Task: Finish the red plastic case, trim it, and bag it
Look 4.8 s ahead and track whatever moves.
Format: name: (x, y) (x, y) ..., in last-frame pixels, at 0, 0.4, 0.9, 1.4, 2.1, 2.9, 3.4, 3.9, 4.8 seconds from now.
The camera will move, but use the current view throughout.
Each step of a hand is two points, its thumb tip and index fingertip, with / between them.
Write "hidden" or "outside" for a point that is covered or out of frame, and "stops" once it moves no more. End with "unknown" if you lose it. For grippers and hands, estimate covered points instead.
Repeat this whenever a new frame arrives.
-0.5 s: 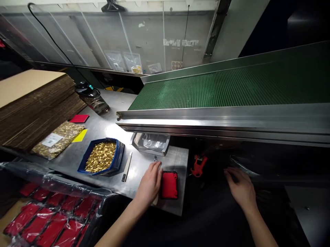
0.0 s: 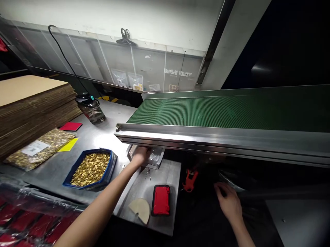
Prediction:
red plastic case with black edging: (161, 200) (161, 200) (161, 200) (161, 200) (161, 200) (161, 200) (165, 199) (186, 208) (183, 216)
small clear plastic bag: hidden (148, 159) (157, 183) (166, 192) (159, 203) (147, 221) (138, 226) (164, 206) (177, 196)
left hand: (154, 149)/(152, 150) (142, 163)/(141, 172) (153, 199)/(156, 194) (156, 200)/(162, 197) (151, 204)/(138, 209) (145, 213)/(136, 217) (132, 213)/(123, 218) (156, 197)/(153, 197) (169, 215)/(169, 223)
right hand: (216, 186)/(215, 185) (201, 195)/(200, 193) (153, 196)/(156, 198) (157, 204)/(159, 210) (170, 205)/(174, 212) (155, 217)/(157, 204) (163, 210)/(163, 219) (187, 228)/(189, 223) (182, 234)/(185, 232)

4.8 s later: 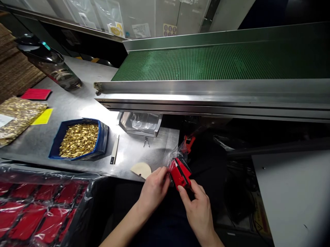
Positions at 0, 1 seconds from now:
red plastic case with black edging: (180, 174) (171, 176)
small clear plastic bag: (174, 159) (165, 173)
left hand: (168, 175)/(168, 180) (158, 178)/(159, 181)
right hand: (181, 187)/(182, 185) (172, 187)/(171, 172)

